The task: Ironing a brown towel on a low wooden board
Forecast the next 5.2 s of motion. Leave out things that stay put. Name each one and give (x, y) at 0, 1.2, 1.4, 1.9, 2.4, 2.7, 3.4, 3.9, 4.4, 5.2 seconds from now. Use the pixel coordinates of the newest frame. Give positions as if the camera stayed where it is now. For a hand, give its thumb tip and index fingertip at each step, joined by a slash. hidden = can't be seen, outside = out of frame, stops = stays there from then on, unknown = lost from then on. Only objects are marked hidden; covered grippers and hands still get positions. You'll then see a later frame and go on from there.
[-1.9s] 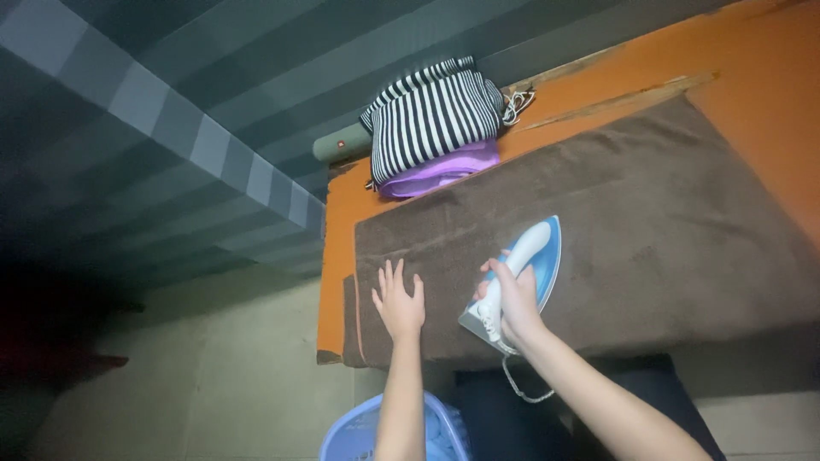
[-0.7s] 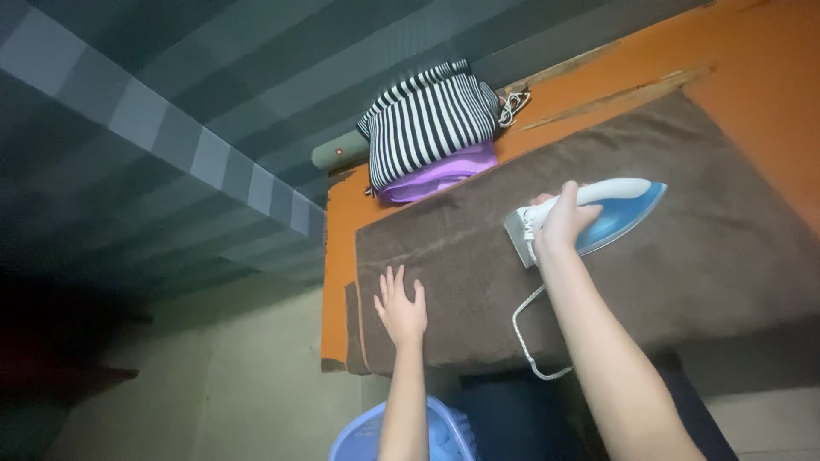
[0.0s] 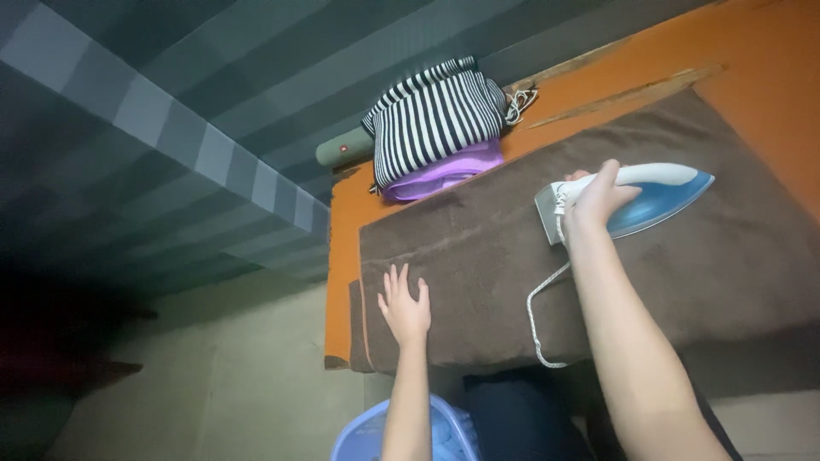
blue and white iron: (621, 201) (666, 188) (674, 185) (667, 178) (658, 191) (688, 205) (666, 222) (660, 199) (626, 209) (612, 220)
right hand: (611, 163)/(629, 169) (655, 148)/(678, 156) (670, 148)/(680, 152) (663, 141)/(673, 146) (654, 157)/(648, 162) (680, 179)/(683, 172) (642, 209)/(693, 205) (615, 162)/(665, 188) (596, 190)/(647, 199) (587, 203)/(643, 206)

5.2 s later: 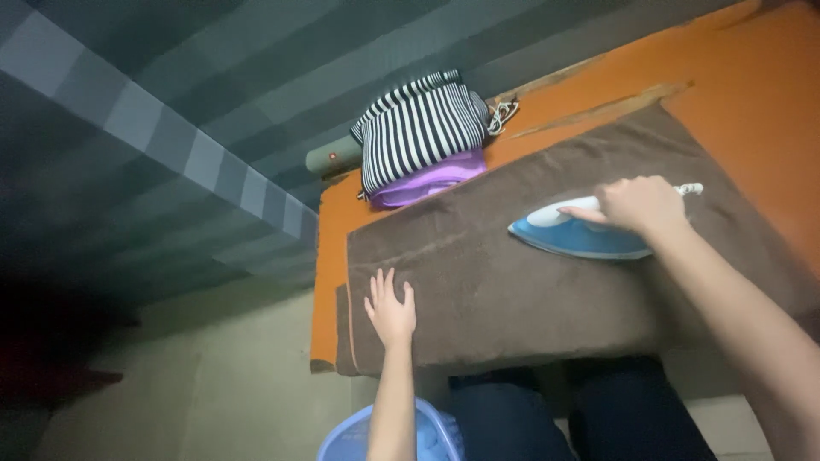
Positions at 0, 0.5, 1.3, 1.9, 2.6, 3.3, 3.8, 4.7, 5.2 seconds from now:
right hand: (568, 212)/(621, 215) (579, 204)/(633, 211) (560, 195)/(584, 204) (574, 188)/(613, 207) (554, 200)/(584, 207) (559, 205)/(592, 212) stops

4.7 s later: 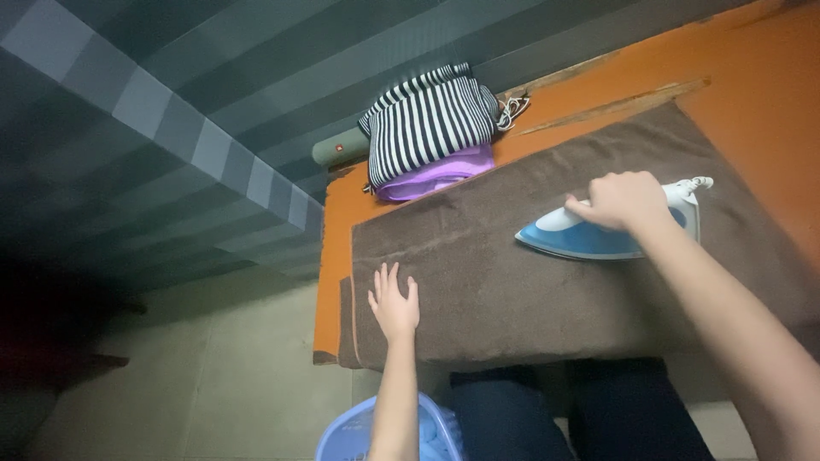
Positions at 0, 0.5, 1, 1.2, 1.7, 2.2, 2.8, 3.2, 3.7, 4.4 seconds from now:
blue and white iron: (609, 225) (611, 227) (609, 225) (609, 224) (598, 227) (606, 234) (629, 247) (535, 289) (526, 291) (520, 289)
left hand: (409, 279)/(397, 266) (410, 279)/(398, 266) (409, 279)/(397, 266) (409, 279)/(397, 265) (408, 279)/(395, 265) (409, 278)/(397, 265) (412, 279)/(395, 264) (413, 279)/(397, 265) (413, 281)/(398, 267) (520, 265)/(526, 257)
right hand: (572, 203)/(606, 213) (569, 205)/(602, 216) (570, 203)/(605, 214) (564, 202)/(595, 211) (554, 203)/(583, 212) (557, 190)/(592, 213) (618, 234)/(634, 228) (532, 279)/(532, 284) (657, 222)/(700, 195) (654, 227)/(695, 202)

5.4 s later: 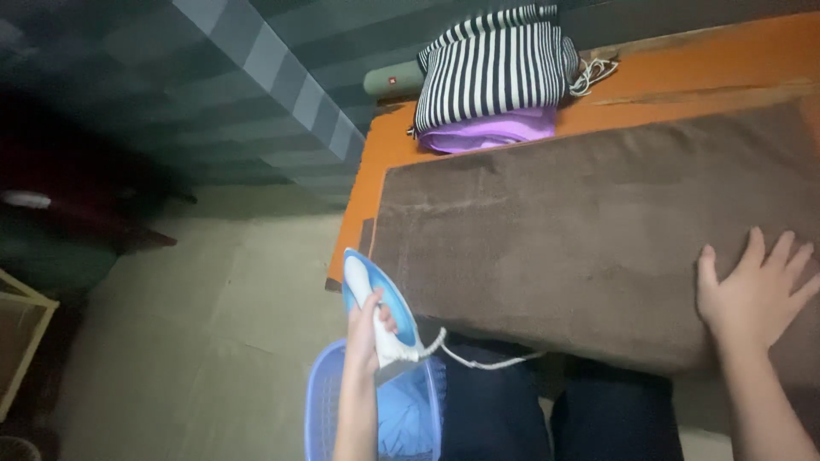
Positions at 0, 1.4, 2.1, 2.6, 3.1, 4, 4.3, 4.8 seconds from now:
blue and white iron: (381, 311) (486, 269) (381, 266) (348, 279) (373, 272) (352, 315) (355, 317) (361, 304)
left hand: (378, 295)/(379, 290) (467, 240)/(469, 246) (355, 244)/(359, 251) (329, 260)/(333, 264) (380, 282)/(366, 261) (374, 400)/(362, 362) (367, 395)/(360, 360) (360, 308)/(362, 300)

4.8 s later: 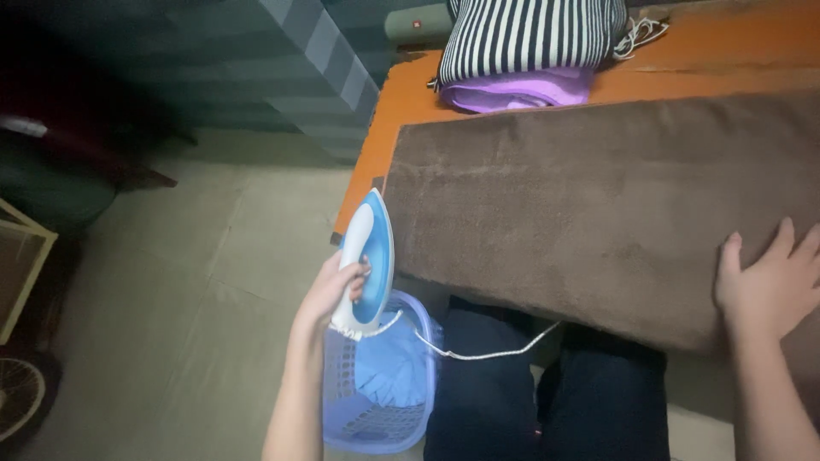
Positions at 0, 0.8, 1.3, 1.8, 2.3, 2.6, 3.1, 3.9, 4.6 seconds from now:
blue and white iron: (364, 265) (364, 234) (343, 207) (377, 242) (376, 222) (367, 211) (362, 199) (392, 226) (372, 209)
left hand: (364, 269)/(366, 261) (363, 225)/(365, 225) (355, 207)/(353, 206) (378, 230)/(382, 229) (377, 207)/(377, 211) (373, 197)/(372, 199) (392, 198)/(378, 194) (394, 210)/(390, 215) (375, 189)/(374, 198)

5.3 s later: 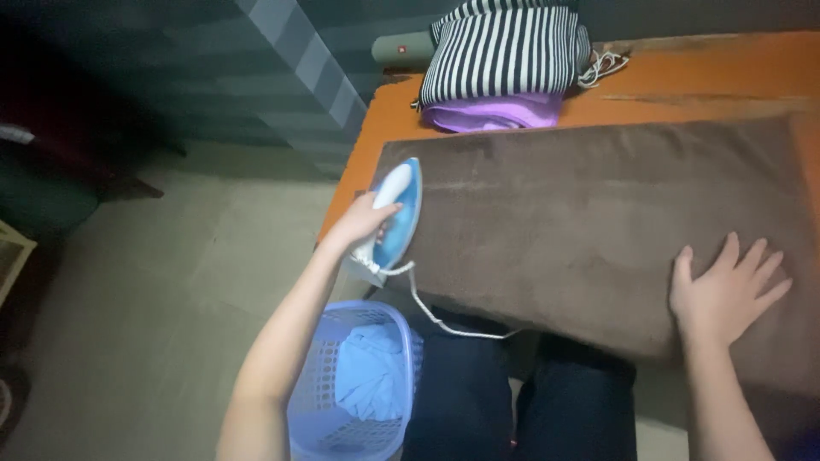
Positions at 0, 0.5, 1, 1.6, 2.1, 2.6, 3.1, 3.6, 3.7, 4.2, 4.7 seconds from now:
blue and white iron: (389, 220) (475, 265) (479, 233) (482, 222) (486, 233) (483, 231) (489, 236) (492, 236) (488, 233) stops
left hand: (395, 209)/(392, 209) (483, 256)/(481, 252) (485, 214)/(473, 208) (474, 208)/(480, 194) (473, 227)/(484, 212) (474, 220)/(482, 207) (480, 228)/(487, 217) (486, 223)/(485, 214) (489, 222)/(487, 212) (486, 225)/(486, 213) (480, 235)/(477, 216)
right hand: (689, 256)/(739, 243) (689, 254)/(740, 241) (692, 254)/(742, 242) (691, 257)/(742, 244) (682, 261)/(731, 250) (675, 263)/(722, 253) (679, 263)/(727, 252) stops

